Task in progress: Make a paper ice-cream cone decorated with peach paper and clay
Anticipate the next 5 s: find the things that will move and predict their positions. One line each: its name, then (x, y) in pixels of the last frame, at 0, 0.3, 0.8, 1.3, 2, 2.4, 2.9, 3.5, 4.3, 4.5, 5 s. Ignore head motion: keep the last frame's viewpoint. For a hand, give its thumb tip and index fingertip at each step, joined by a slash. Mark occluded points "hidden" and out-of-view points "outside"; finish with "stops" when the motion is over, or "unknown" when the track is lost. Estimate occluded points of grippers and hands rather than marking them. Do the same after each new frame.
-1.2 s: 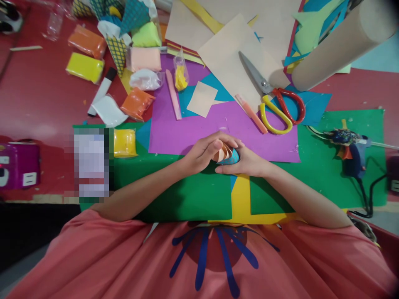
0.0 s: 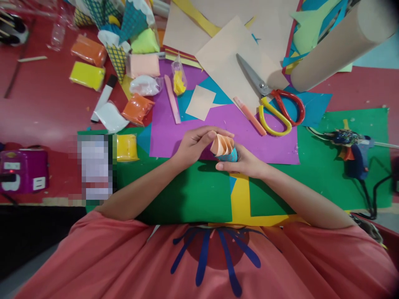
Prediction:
blue paper cone with peach top: (226, 149) (224, 137) (225, 130) (208, 134) (212, 113) stops
small clear plastic clay bag: (179, 77) (179, 77) (179, 77) (179, 72) (226, 135) (226, 141) (227, 141) (227, 152) (228, 151) (229, 152) (235, 151)
piece of yellow clay: (179, 83) (179, 83) (179, 83) (179, 77) (220, 137) (220, 142) (221, 139) (224, 151) (227, 150) (224, 148) (226, 145)
left hand: (212, 131)/(228, 136) (213, 135)/(218, 113) (222, 138)/(223, 109) (199, 96)/(189, 78) (224, 144)/(222, 130) (229, 147)/(224, 138) (226, 140)/(221, 133) (228, 146)/(221, 136) (230, 150)/(230, 136) (229, 149)/(221, 140) (230, 151)/(223, 140)
right hand: (212, 167)/(215, 150) (222, 147)/(216, 128) (222, 140)/(227, 117) (218, 155)/(208, 149) (247, 132)/(239, 134) (234, 144)/(237, 136) (239, 140)/(244, 137) (231, 150)/(229, 146) (233, 146)/(237, 145) (229, 155)/(235, 142) (232, 148)/(233, 141)

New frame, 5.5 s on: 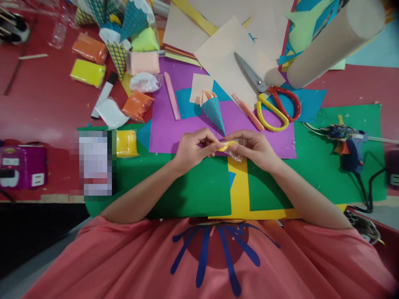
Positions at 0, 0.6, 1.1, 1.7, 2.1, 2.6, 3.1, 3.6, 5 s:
small clear plastic clay bag: (231, 149) (232, 139) (227, 138) (227, 137) (228, 139) (228, 134) (229, 150) (226, 151) (222, 151)
piece of yellow clay: (226, 146) (230, 136) (227, 134) (226, 134) (227, 137) (224, 131) (228, 145) (227, 147) (225, 149)
left hand: (228, 143)/(219, 145) (224, 138)/(218, 127) (225, 135)/(221, 135) (228, 136)/(217, 133) (228, 142)/(221, 135) (216, 128)/(213, 118) (230, 141)/(218, 140) (231, 141)/(218, 143) (225, 135)/(220, 140)
right hand: (229, 145)/(226, 140) (234, 143)/(233, 125) (239, 135)/(238, 132) (237, 138)/(239, 137) (231, 143)/(242, 138) (237, 144)/(238, 124) (229, 142)/(233, 145) (229, 145)/(228, 142) (229, 143)/(231, 146)

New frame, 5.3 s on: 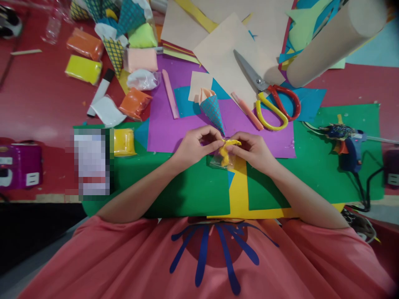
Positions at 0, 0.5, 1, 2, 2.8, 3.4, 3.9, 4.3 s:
left hand: (230, 142)/(220, 143) (227, 145)/(222, 147) (227, 139)/(220, 140) (227, 143)/(221, 144) (226, 143)/(221, 135) (230, 148)/(225, 134) (232, 144)/(225, 144) (227, 138)/(222, 135)
right hand: (223, 147)/(227, 149) (222, 148)/(227, 152) (226, 146)/(229, 147) (225, 146)/(224, 146) (229, 143)/(232, 145) (228, 145)/(228, 141) (225, 143)/(230, 145) (231, 139)/(225, 139)

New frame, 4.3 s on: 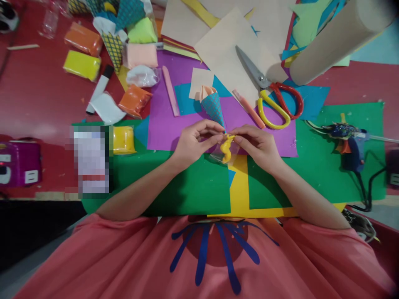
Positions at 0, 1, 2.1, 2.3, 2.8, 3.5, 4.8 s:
left hand: (229, 137)/(223, 133) (232, 139)/(222, 140) (231, 138)/(224, 137) (230, 136)/(221, 136) (232, 144)/(226, 145) (235, 147)/(225, 148) (228, 133)/(222, 138)
right hand: (232, 137)/(226, 137) (236, 132)/(230, 137) (230, 138)/(234, 143) (235, 133)/(236, 140) (225, 142)/(234, 145) (225, 147)/(229, 150) (233, 137)/(230, 140)

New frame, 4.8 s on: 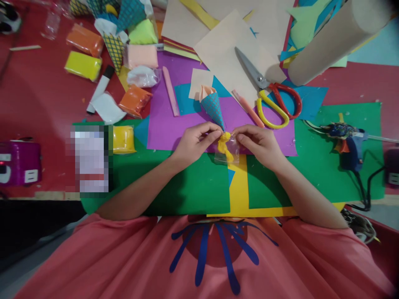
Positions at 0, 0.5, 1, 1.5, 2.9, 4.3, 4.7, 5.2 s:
small clear plastic clay bag: (226, 149) (228, 150) (229, 154) (223, 156) (222, 128) (227, 133) (225, 125) (226, 125)
piece of yellow clay: (225, 146) (227, 147) (228, 153) (223, 154) (221, 128) (231, 132) (256, 114) (273, 119)
left hand: (227, 132)/(221, 138) (229, 135)/(223, 134) (234, 147)/(219, 145) (235, 155)/(215, 146) (211, 115)/(205, 109) (221, 129)/(214, 126) (218, 124)/(212, 120) (218, 134)/(217, 119)
right hand: (232, 136)/(229, 140) (233, 134)/(231, 141) (228, 143)/(238, 142) (225, 149)/(222, 148) (232, 139)/(242, 124) (242, 128)/(236, 129) (271, 107)/(262, 114) (274, 106)/(271, 108)

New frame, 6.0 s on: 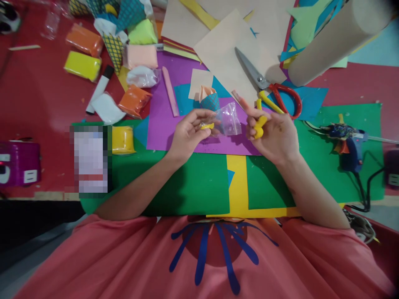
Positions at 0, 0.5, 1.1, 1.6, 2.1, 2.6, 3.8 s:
small clear plastic clay bag: (223, 121) (221, 119) (220, 117) (222, 119) (223, 126) (224, 129) (225, 139)
piece of yellow clay: (260, 125) (269, 130) (258, 131) (238, 140) stops
left hand: (214, 127)/(212, 116) (211, 124)/(210, 114) (209, 122)/(208, 113) (212, 125)/(211, 114) (218, 131)/(218, 120) (220, 133)/(222, 123) (227, 144)/(229, 127)
right hand: (267, 104)/(251, 122) (273, 100)/(256, 131) (255, 115)/(242, 119) (237, 132)/(235, 131) (237, 132)/(237, 129) (238, 129)/(236, 132) (229, 145)/(224, 144)

